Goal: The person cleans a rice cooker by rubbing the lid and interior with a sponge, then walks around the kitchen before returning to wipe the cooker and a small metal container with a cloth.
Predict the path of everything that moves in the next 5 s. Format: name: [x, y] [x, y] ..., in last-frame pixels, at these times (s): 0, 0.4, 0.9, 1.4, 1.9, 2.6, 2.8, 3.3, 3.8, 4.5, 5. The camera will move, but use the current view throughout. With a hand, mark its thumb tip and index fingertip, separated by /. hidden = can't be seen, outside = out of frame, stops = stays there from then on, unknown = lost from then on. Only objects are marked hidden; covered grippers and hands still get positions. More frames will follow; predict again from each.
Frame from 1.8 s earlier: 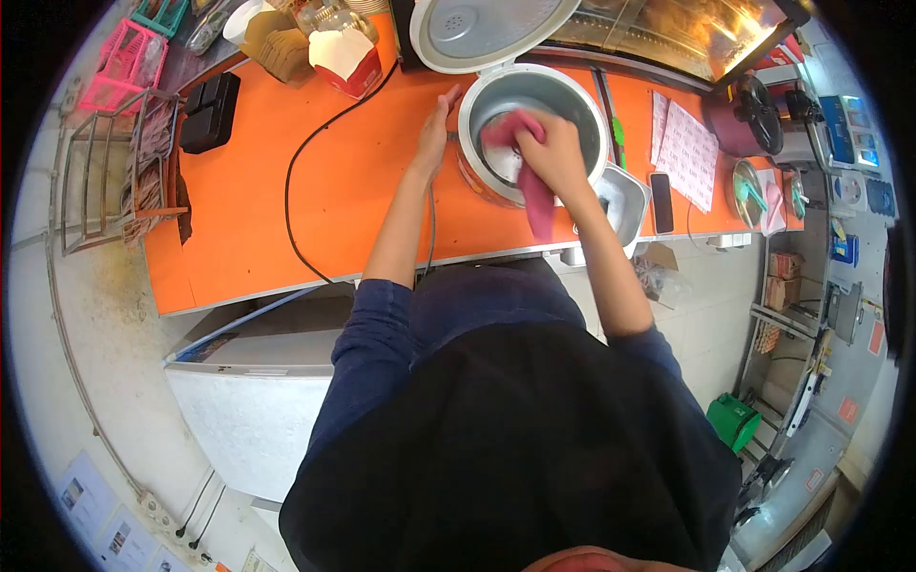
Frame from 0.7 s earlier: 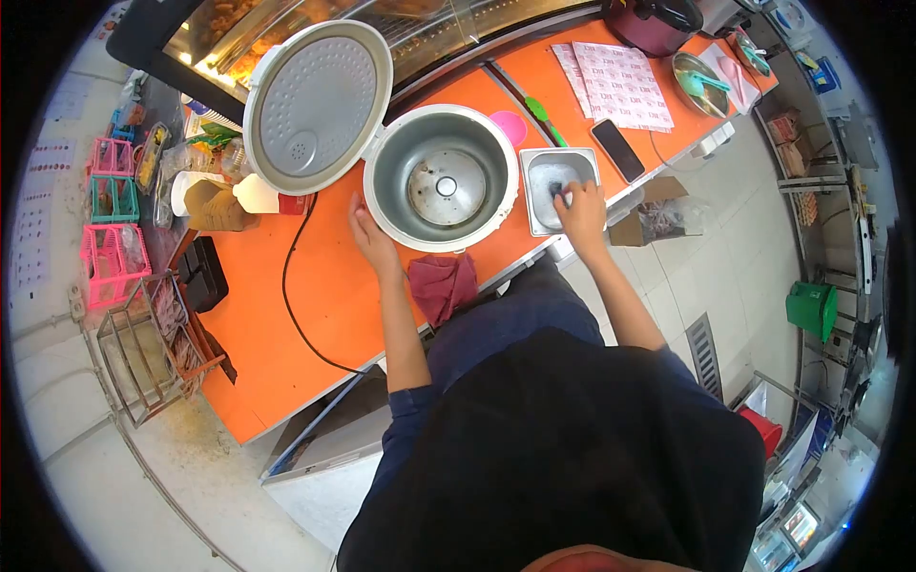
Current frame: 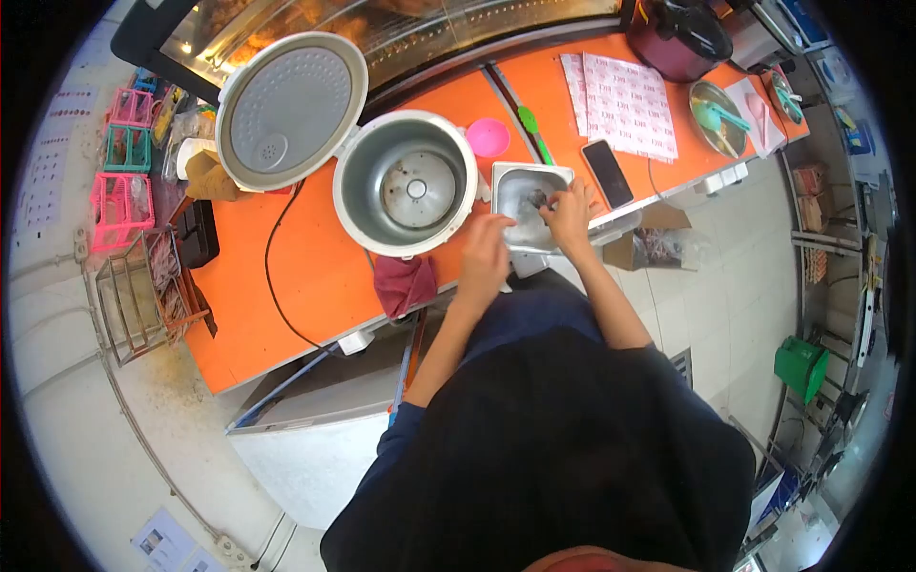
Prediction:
black scouring sponge: [540, 199] [548, 204] [540, 202] [541, 203] [542, 204] [423, 228] [383, 127] [364, 133] [369, 126] [352, 145] [338, 158]
left hand: [495, 242]/[504, 221] [544, 215]/[550, 200] [548, 190]/[533, 210] [546, 184]/[533, 206] [543, 202]/[548, 191] [427, 242]/[410, 222] [344, 207]/[327, 197] [337, 192]/[331, 186] stops
right hand: [543, 214]/[552, 208] [588, 198]/[593, 191] [645, 218]/[645, 215] [637, 222]/[636, 221] [623, 213]/[622, 210] [431, 219]/[413, 212] [385, 145]/[374, 132] [379, 126]/[357, 124] [378, 137]/[357, 132] [364, 149]/[347, 143] [356, 151]/[339, 147]

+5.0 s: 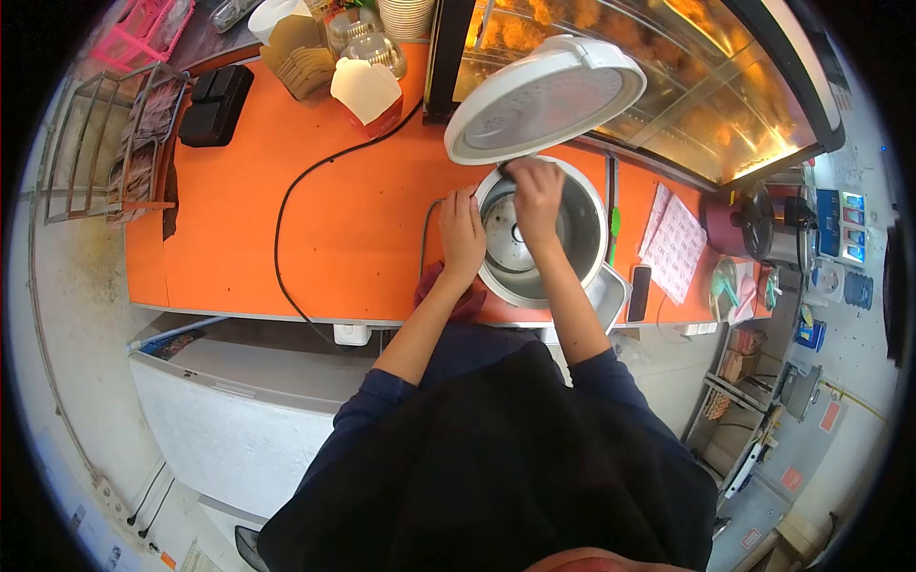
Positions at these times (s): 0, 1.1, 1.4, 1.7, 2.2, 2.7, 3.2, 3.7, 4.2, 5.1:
black scouring sponge: [508, 170] [475, 240] [477, 254] [480, 257] [481, 264] [483, 268] [558, 302] [581, 291] [562, 300] [617, 215]
left hand: [476, 201]/[475, 187] [452, 204]/[476, 186] [451, 202]/[475, 185] [474, 198]/[482, 179] [472, 197]/[485, 179] [474, 197]/[484, 179] [481, 200]/[480, 183] [481, 203]/[481, 186] [481, 202]/[481, 188] [477, 195]/[482, 185]
right hand: [531, 179]/[522, 164] [488, 245]/[475, 236] [483, 269]/[474, 259] [493, 285]/[483, 272] [487, 278]/[482, 266] [487, 280]/[482, 271] [565, 313]/[561, 303] [587, 303]/[578, 293] [579, 305]/[572, 298] [609, 232]/[605, 219]

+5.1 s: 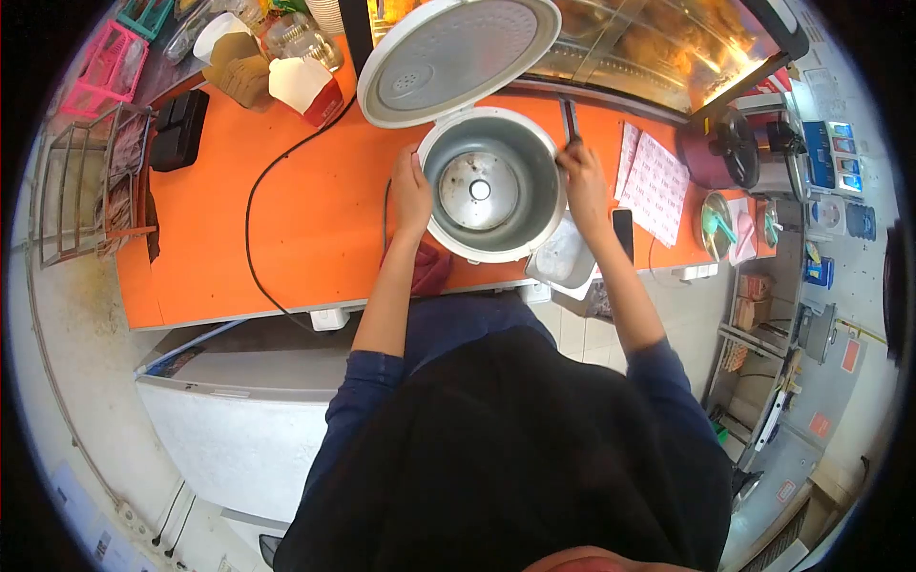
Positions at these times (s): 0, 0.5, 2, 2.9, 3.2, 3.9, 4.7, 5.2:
pink cloth: [428, 267] [428, 267] [414, 266] [489, 143] [460, 141] [455, 145] [448, 182] [460, 213]
black scouring sponge: [570, 150] [476, 113] [561, 246] stops
left hand: [412, 154]/[418, 144] [413, 155]/[418, 147] [416, 294]/[413, 261] [422, 177]/[412, 155] [417, 178]/[410, 153] [419, 176]/[415, 148] [401, 167]/[425, 147] [434, 160]/[426, 138]
right hand: [562, 168]/[555, 155] [490, 124]/[478, 111] [497, 256]/[503, 225] [468, 122]/[473, 113] [453, 139]/[451, 126] [468, 128]/[465, 113] [449, 218]/[436, 204] [489, 251]/[476, 246]

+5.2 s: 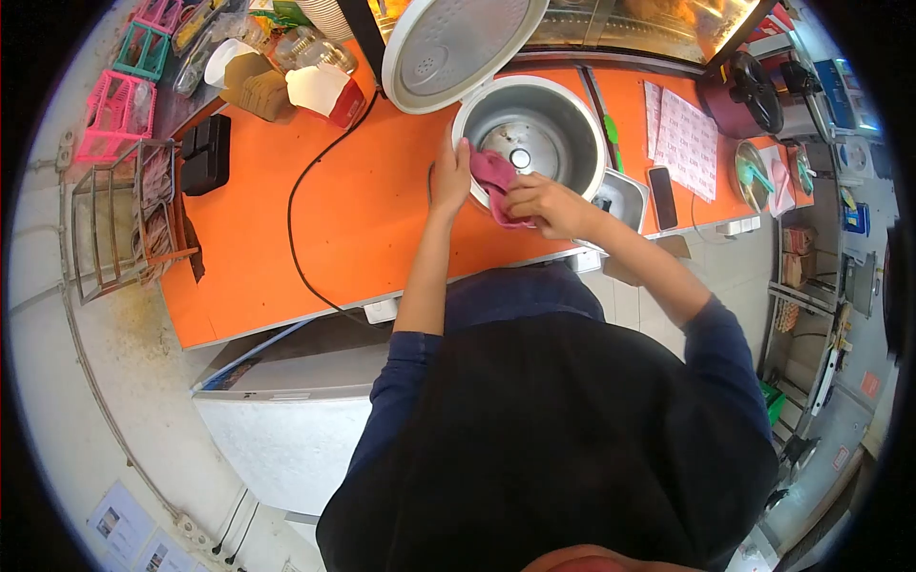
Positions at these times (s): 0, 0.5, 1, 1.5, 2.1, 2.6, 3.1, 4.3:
pink cloth: [498, 187] [589, 147] [581, 178] [565, 192] [593, 157] [544, 199] [523, 134] [454, 210]
floral rice cooker with white lid: [528, 150] [530, 148] [534, 148] [537, 149] [513, 162] [507, 168] stops
left hand: [464, 139]/[452, 120] [466, 140]/[457, 118] [469, 140]/[459, 120] [475, 144]/[463, 124] [451, 140]/[445, 118] [443, 139]/[434, 118] [440, 138]/[432, 117] [459, 296]/[456, 289]
right hand: [532, 219]/[519, 214] [628, 115]/[614, 102] [573, 192]/[584, 175] [558, 194]/[565, 184] [622, 137]/[606, 128] [552, 211]/[548, 199] [527, 136]/[523, 126] [472, 227]/[454, 208]

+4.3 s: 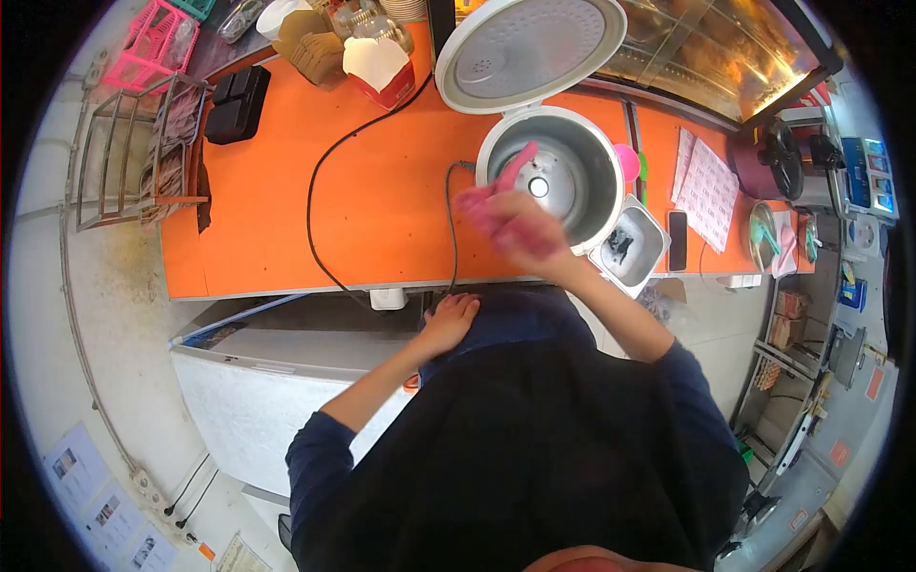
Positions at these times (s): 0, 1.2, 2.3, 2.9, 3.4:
pink cloth: [504, 212] [609, 152] hidden hidden [658, 175]
small clear plastic condensation cup: hidden hidden [527, 104] [465, 96] [392, 174]
left hand: [474, 298]/[469, 290] [518, 87]/[543, 100] [519, 130]/[535, 112] [466, 118]/[473, 99] [411, 199]/[419, 166]
right hand: [518, 232]/[504, 210] [612, 149]/[612, 131] [628, 166]/[634, 157] [622, 155]/[630, 145] [675, 178]/[686, 166]

